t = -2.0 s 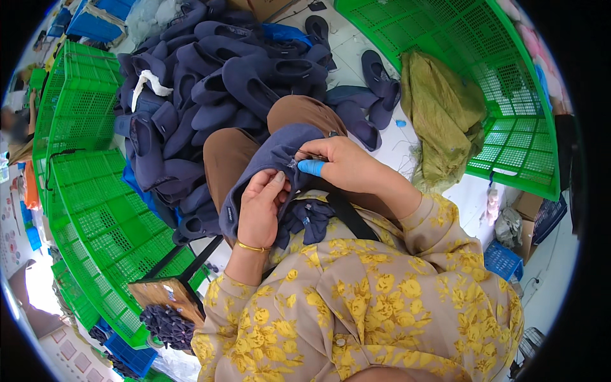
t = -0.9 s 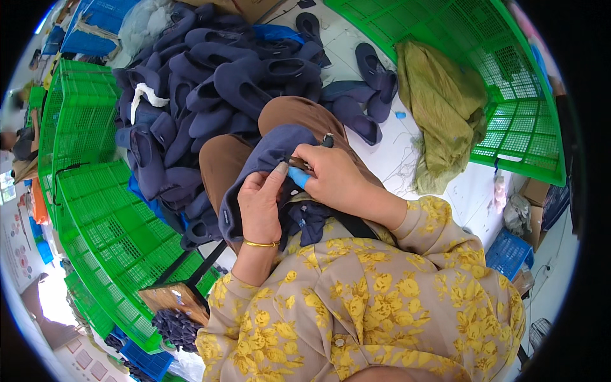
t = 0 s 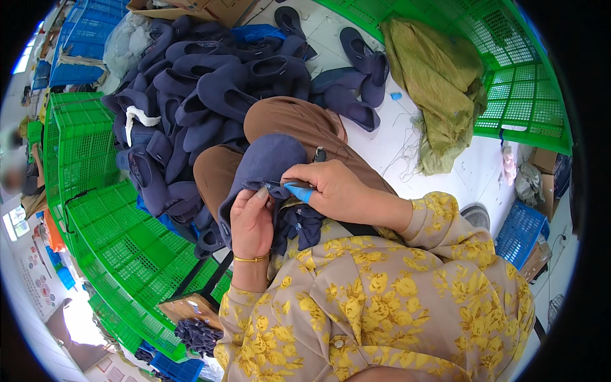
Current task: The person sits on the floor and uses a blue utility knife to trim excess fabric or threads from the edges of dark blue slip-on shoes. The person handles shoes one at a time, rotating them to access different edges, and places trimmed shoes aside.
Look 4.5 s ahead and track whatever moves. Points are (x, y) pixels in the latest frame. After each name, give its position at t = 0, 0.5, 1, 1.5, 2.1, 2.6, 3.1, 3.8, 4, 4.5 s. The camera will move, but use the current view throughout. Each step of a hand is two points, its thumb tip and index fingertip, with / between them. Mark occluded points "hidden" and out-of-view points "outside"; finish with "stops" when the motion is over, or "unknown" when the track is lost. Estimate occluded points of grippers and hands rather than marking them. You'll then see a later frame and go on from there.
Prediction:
navy slip-on shoe with bow: (252, 176) (253, 176) (251, 177) (250, 179) (253, 184) (245, 189) (254, 182) stops
black thread snips: (304, 181) (301, 187) (294, 188) (297, 176) (297, 131) (277, 180) (336, 59) (305, 191) (300, 198) (296, 204)
left hand: (260, 191)/(261, 188) (262, 194)/(263, 181) (265, 196)/(267, 182) (269, 200)/(270, 183) (276, 200)/(278, 187) (280, 201)/(280, 184) (273, 198)/(279, 185) (268, 204)/(273, 186) stops
right hand: (295, 189)/(288, 183) (298, 193)/(288, 187) (292, 191)/(282, 183) (285, 187)/(277, 173) (269, 151)/(264, 145) (287, 185)/(277, 181) (319, 67)/(309, 73) (321, 189)/(292, 185) (315, 196)/(287, 190) (313, 199)/(296, 194)

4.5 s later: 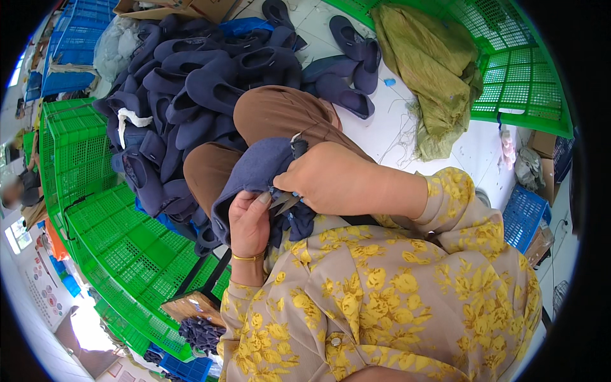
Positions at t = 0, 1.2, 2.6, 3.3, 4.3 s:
navy slip-on shoe with bow: (247, 177) (243, 175) (237, 176) (228, 190) (204, 192)
black thread snips: (288, 196) (297, 157) (266, 167) (234, 132) (238, 188)
left hand: (263, 197)/(265, 181) (271, 181)/(276, 183) (271, 170)/(276, 168) (272, 173)/(276, 173) (244, 226)/(224, 217)
right hand: (306, 189)/(289, 185) (309, 157)/(286, 163) (267, 177)/(255, 166) (224, 175)/(212, 173) (234, 194)/(229, 193)

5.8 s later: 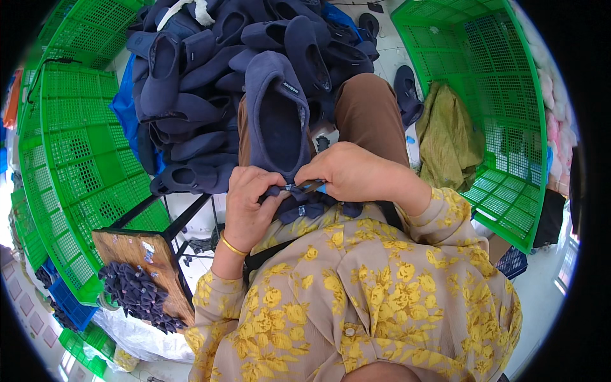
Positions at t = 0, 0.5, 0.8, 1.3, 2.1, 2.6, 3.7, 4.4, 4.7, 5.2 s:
black thread snips: (313, 182) (312, 181) (308, 181) (309, 181) (297, 183) (319, 153) (301, 181) (296, 180) (289, 180) (285, 185)
right hand: (324, 183)/(299, 181) (328, 178)/(299, 181) (320, 182)/(295, 183) (316, 181)/(295, 183) (312, 187)/(291, 175) (289, 183)/(288, 179) (316, 186)/(305, 182) (302, 178)/(292, 175) (296, 180)/(282, 168) (287, 174)/(279, 172)

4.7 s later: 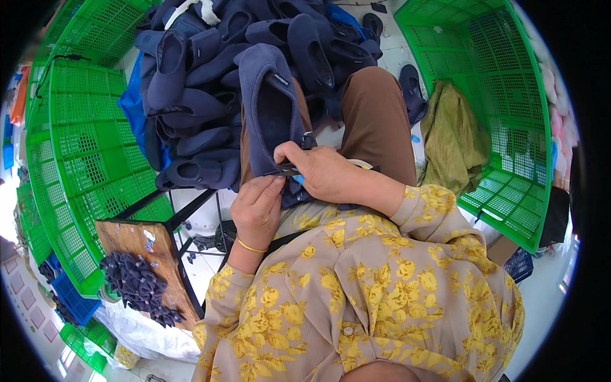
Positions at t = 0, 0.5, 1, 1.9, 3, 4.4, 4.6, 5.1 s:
navy slip-on shoe with bow: (272, 117) (273, 114) (278, 117) (281, 118) (279, 116) (279, 116) (279, 117) (289, 114)
black thread snips: (289, 170) (284, 172) (328, 125) (310, 175) (301, 180) (299, 165) (298, 164) (285, 168)
right hand: (297, 171)/(283, 158) (286, 162)/(279, 159) (303, 141)/(305, 136) (324, 180)/(311, 177) (312, 185)/(303, 171) (294, 175)/(284, 165) (293, 176)/(289, 165) (291, 168)/(287, 165)

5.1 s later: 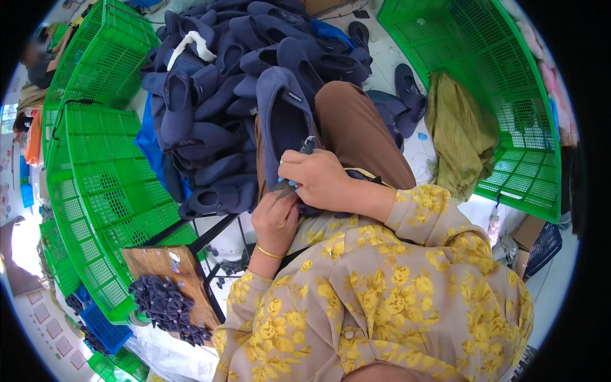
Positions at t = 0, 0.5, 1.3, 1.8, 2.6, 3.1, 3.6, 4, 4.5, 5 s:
navy slip-on shoe with bow: (286, 132) (285, 126) (297, 126) (295, 138) (301, 142) (317, 150) (325, 154) (331, 146) stops
black thread snips: (289, 181) (311, 138) (383, 125) (373, 146) (384, 137) (370, 108) (391, 120) (372, 167) (405, 160) (374, 134)
left hand: (291, 200)/(294, 193) (282, 197)/(288, 181) (312, 146)/(310, 136) (300, 105)/(300, 103) (303, 121)/(301, 116) (321, 107)/(316, 116) (320, 111)/(311, 122) (334, 115)/(322, 114) (334, 122)/(328, 113) (329, 116)/(329, 114)
right hand: (295, 181)/(290, 179) (286, 148)/(282, 148) (361, 130)/(357, 131) (354, 157)/(350, 154) (371, 141)/(371, 130) (339, 125)/(352, 131) (358, 118)/(376, 133) (351, 187)/(362, 178) (387, 164)/(394, 167) (361, 146)/(356, 135)

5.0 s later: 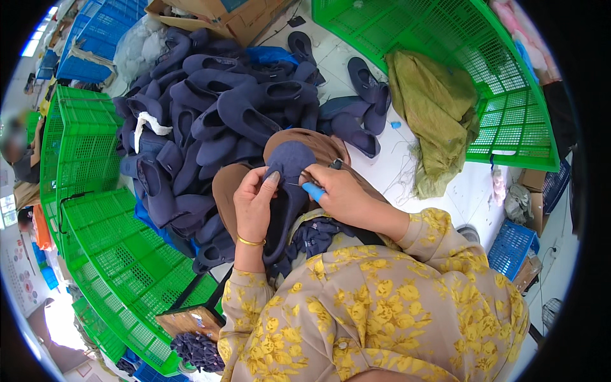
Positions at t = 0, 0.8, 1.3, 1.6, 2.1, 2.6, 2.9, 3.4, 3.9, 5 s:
black thread snips: (325, 174) (314, 182) (312, 179) (312, 185) (310, 184) (307, 182) (308, 184) (306, 184) (289, 172) (420, 193)
right hand: (315, 190)/(307, 181) (320, 192)/(302, 180) (310, 189)/(298, 179) (312, 193)/(301, 182) (309, 192)/(299, 181) (308, 190)/(298, 180) (310, 190)/(298, 180) (309, 190)/(298, 177) (291, 183)/(286, 164) (501, 244)/(458, 252)

